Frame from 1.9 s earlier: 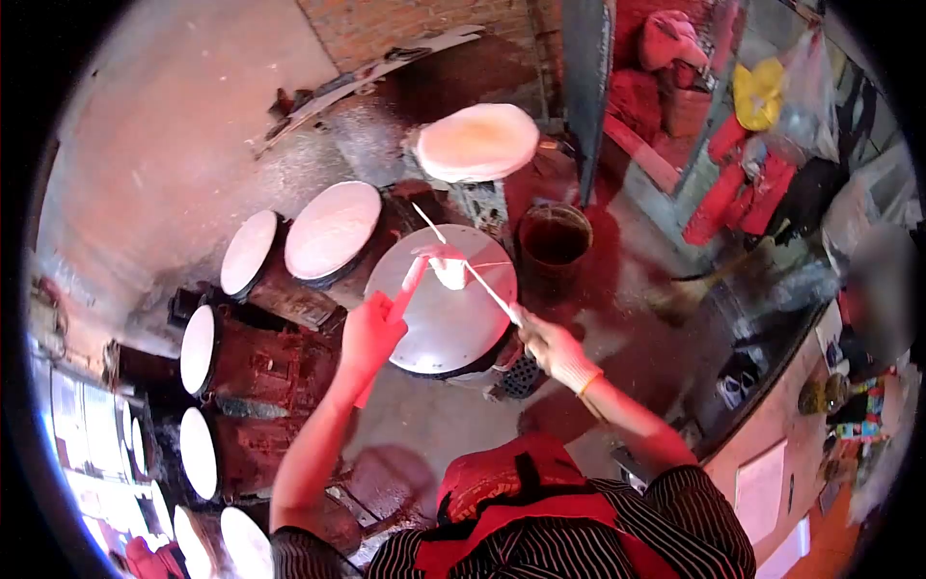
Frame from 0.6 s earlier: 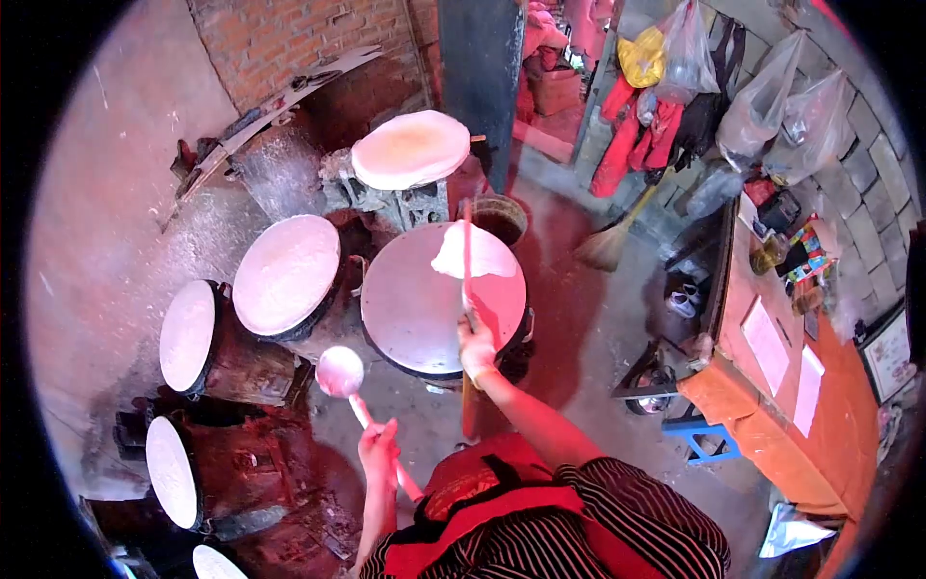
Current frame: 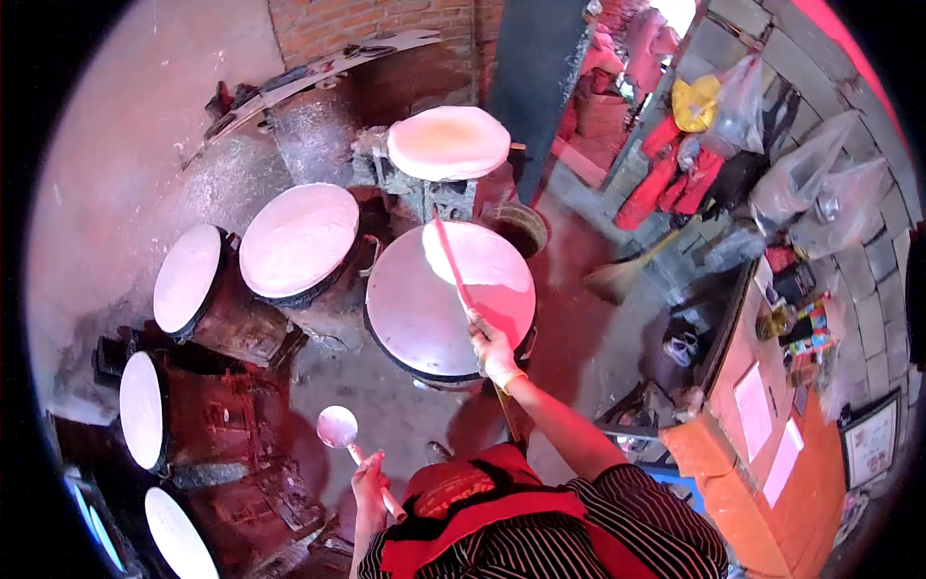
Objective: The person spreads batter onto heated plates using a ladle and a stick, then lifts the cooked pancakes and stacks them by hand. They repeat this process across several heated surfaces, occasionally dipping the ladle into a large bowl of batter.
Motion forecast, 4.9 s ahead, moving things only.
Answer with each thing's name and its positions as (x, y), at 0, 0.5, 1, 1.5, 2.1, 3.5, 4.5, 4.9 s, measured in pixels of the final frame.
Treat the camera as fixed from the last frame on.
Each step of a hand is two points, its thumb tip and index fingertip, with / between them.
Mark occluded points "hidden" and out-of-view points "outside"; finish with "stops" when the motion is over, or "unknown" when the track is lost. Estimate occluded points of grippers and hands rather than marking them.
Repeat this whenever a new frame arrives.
metal ladle with pale handle: (357, 456) (397, 456) (431, 464) (445, 468) (437, 445) (383, 509) (436, 445) (440, 439)
long flat wooden stick: (470, 311) (470, 292) (473, 290) (481, 285) (526, 303) (479, 415) (501, 324) (530, 335)
left hand: (375, 456)/(379, 459) (413, 448)/(415, 448) (444, 452)/(445, 452) (457, 459)/(459, 458) (434, 442)/(441, 451) (393, 512)/(399, 510) (443, 455)/(456, 453) (453, 447)/(456, 446)
right hand: (475, 334)/(473, 321) (487, 310)/(480, 299) (495, 304)/(484, 300) (536, 287)/(513, 285) (563, 321)/(550, 316) (480, 414)/(472, 401) (526, 350)/(520, 332) (531, 354)/(528, 342)

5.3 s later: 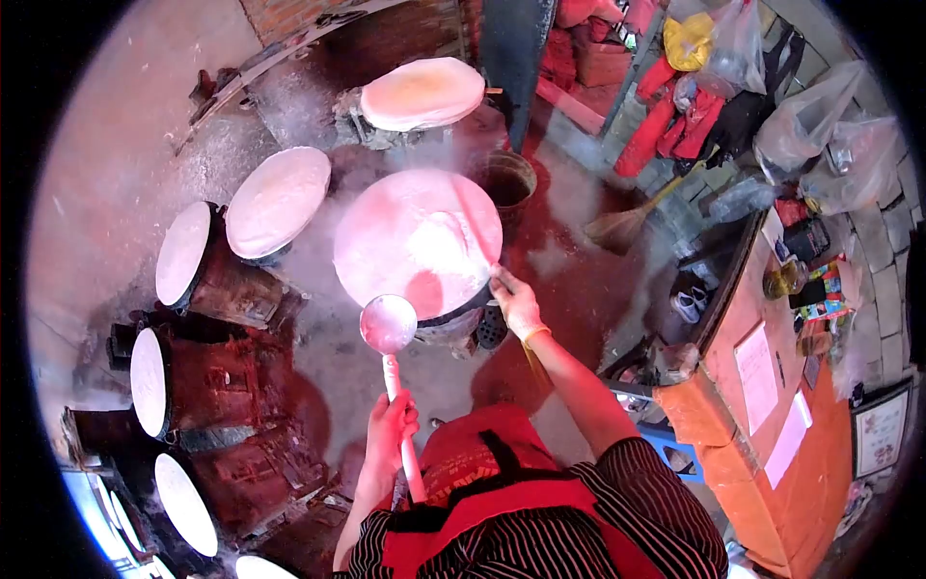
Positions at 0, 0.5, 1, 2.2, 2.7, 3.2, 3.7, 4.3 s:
metal ladle with pale handle: (394, 379) (412, 301) (326, 360) (181, 303) (183, 203) (200, 174) (274, 162) (192, 204)
long flat wooden stick: (492, 268) (454, 312) (409, 332) (241, 154) (432, 41) (457, 100) (318, 157) (257, 213)
thin round pancake: (278, 201) (278, 201) (278, 201) (259, 178) (389, 60) (414, 93) stops
left hand: (400, 394)/(407, 393) (419, 308)/(416, 311) (328, 365)/(330, 366) (182, 307)/(187, 306) (181, 211)/(184, 209) (198, 182)/(204, 181) (264, 178)/(267, 173) (193, 209)/(199, 205)
right hand: (494, 281)/(494, 272) (467, 353)/(462, 346) (440, 375)/(441, 358) (246, 151)/(259, 156) (419, 41)/(419, 49) (443, 101)/(446, 104) (309, 192)/(317, 180) (252, 216)/(261, 211)

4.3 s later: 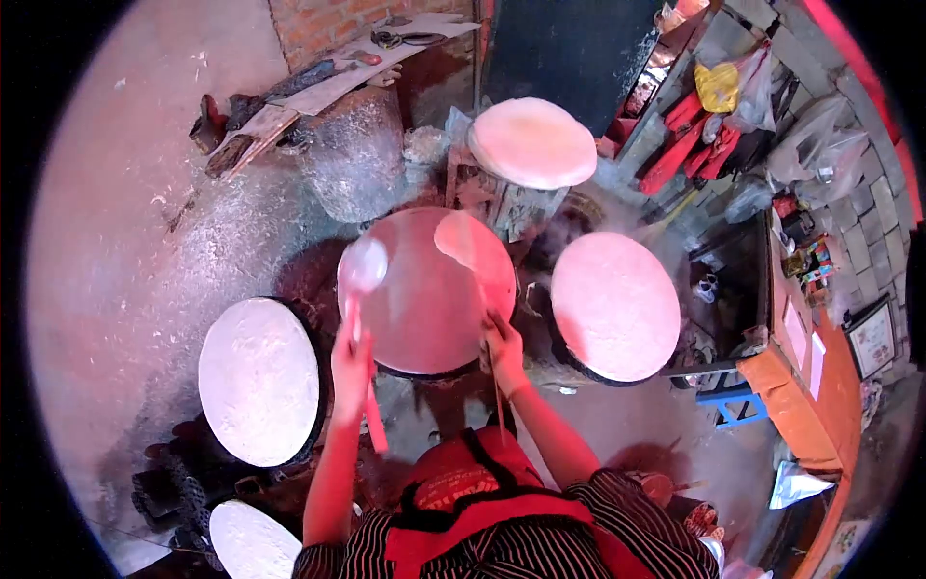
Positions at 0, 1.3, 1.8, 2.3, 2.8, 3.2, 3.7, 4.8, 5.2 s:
metal ladle with pale handle: (356, 321) (413, 446) (437, 456) (461, 472) (422, 463) (384, 538) (385, 552) (473, 468) (451, 463)
long flat wooden stick: (486, 316) (484, 274) (466, 259) (461, 290) (517, 348) (364, 365) (468, 392) (506, 311) (480, 340)
left hand: (368, 331)/(374, 321) (392, 456)/(428, 441) (431, 454)/(448, 446) (460, 471)/(475, 464) (424, 466)/(441, 465) (389, 541)/(403, 540) (390, 553)/(405, 553) (468, 474)/(488, 468) (454, 472)/(469, 471)
right hand: (487, 322)/(483, 310) (496, 285)/(486, 281) (478, 263)/(472, 267) (507, 288)/(488, 290) (584, 360)/(567, 356) (370, 388)/(363, 373) (470, 402)/(466, 394) (505, 320)/(499, 309) (484, 357)/(481, 342)

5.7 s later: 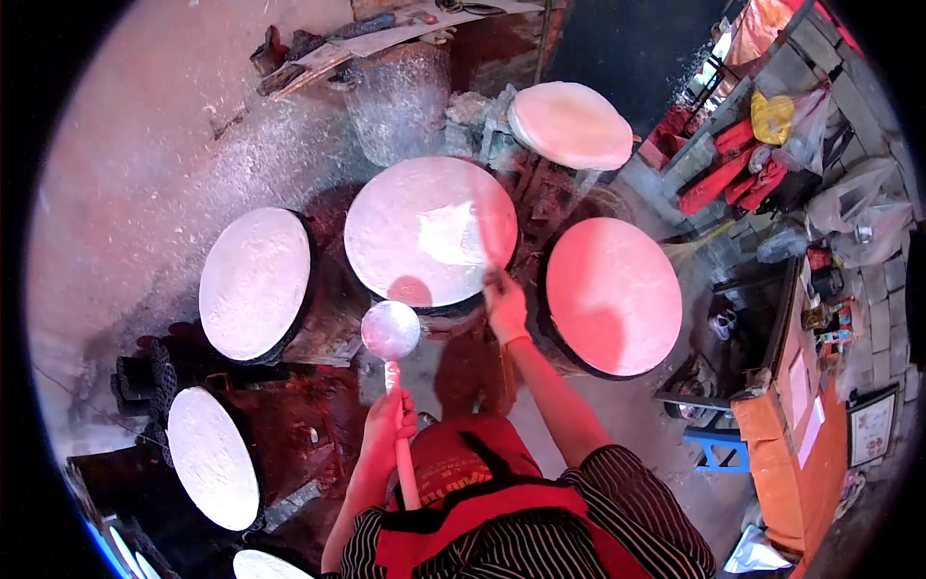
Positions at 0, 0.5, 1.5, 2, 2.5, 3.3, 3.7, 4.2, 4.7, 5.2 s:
metal ladle with pale handle: (394, 382) (406, 292) (360, 434) (251, 468) (202, 415) (341, 318) (377, 441) outside outside outside
long flat wooden stick: (492, 268) (470, 319) (402, 333) (222, 368) (236, 125) (632, 157) (613, 162) outside outside outside
thin round pancake: (255, 282) (255, 282) (255, 282) (255, 282) (252, 177) (572, 124) stops
left hand: (395, 390)/(406, 395) (410, 299)/(414, 299) (363, 436)/(364, 436) (257, 465)/(258, 465) (208, 414)/(210, 413) (340, 313)/(348, 315) (380, 453)/(390, 446) outside outside outside
right hand: (482, 280)/(486, 271) (473, 346)/(475, 333) (446, 371)/(438, 346) (239, 359)/(223, 341) (245, 146)/(252, 149) (620, 155)/(620, 157) (604, 162)/(599, 164) outside outside outside

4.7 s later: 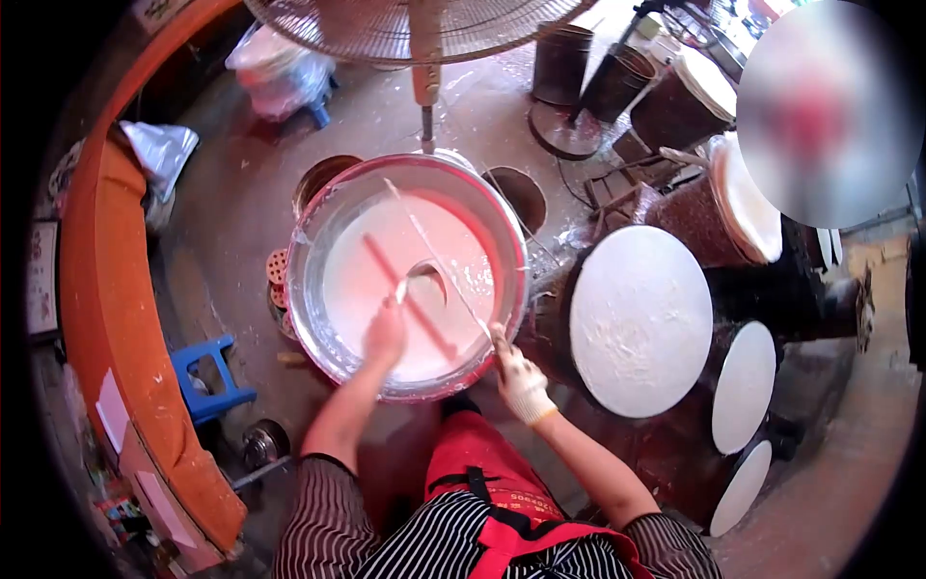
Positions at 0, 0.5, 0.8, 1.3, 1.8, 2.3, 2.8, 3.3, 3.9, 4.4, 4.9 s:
metal ladle with pale handle: (405, 297) (443, 292) (360, 360) (321, 350) (686, 577) outside outside outside (720, 571) (719, 562) (710, 567)
long flat wooden stick: (466, 301) (486, 329) (496, 365) (527, 370) (652, 564) outside outside outside outside stops
left hand: (398, 307)/(393, 297) (436, 285)/(451, 295) (331, 350)/(376, 367) (320, 341)/(334, 368) outside outside outside outside (710, 576)/(711, 575) (709, 568)/(707, 567) (697, 577)/(695, 575)
right hand: (501, 368)/(501, 329) (531, 418)/(531, 376) (556, 449)/(561, 415) (558, 455)/(576, 427) outside outside outside outside outside outside outside

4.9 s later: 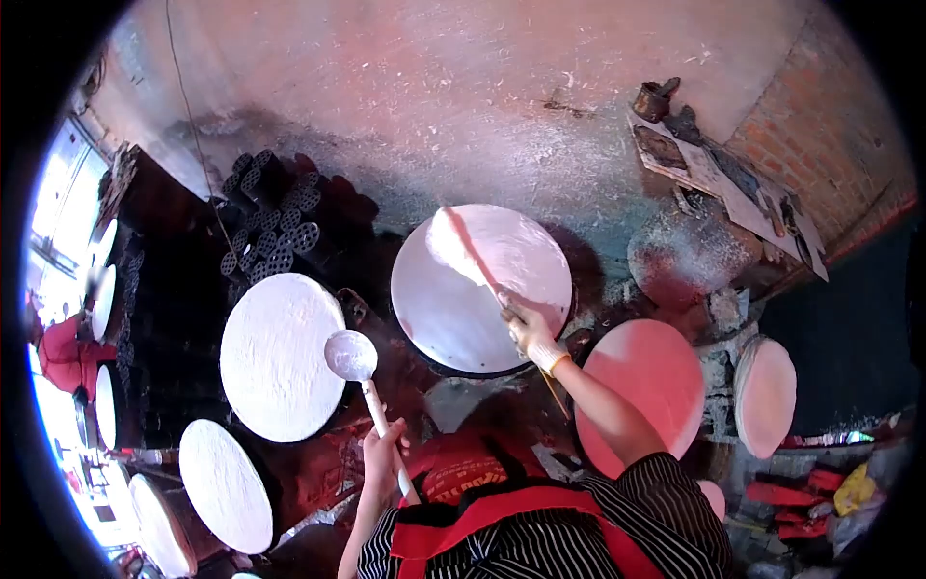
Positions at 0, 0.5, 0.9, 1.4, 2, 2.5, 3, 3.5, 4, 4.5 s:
metal ladle with pale handle: (373, 402) (386, 410) (411, 439) (398, 435) (317, 508) (340, 503) (387, 494) (429, 470) (430, 473) (429, 435)
long flat wooden stick: (501, 300) (503, 284) (506, 282) (525, 372) (378, 320) (479, 393) (509, 386) (528, 361) (551, 374) (532, 394)
left hand: (400, 423)/(402, 425) (416, 428)/(416, 422) (446, 459)/(442, 451) (420, 465)/(421, 455) (341, 531)/(340, 524) (362, 531)/(362, 526) (410, 520)/(410, 514) (437, 483)/(443, 479) (434, 485)/(441, 484) (431, 440)/(438, 444)
right hand: (506, 320)/(502, 311) (525, 306)/(518, 299) (538, 301)/(532, 302) (556, 405)/(547, 389) (376, 323)/(387, 313) (477, 394)/(473, 387) (506, 391)/(503, 389) (526, 370)/(521, 358) (536, 387)/(538, 372) (541, 417)/(536, 400)

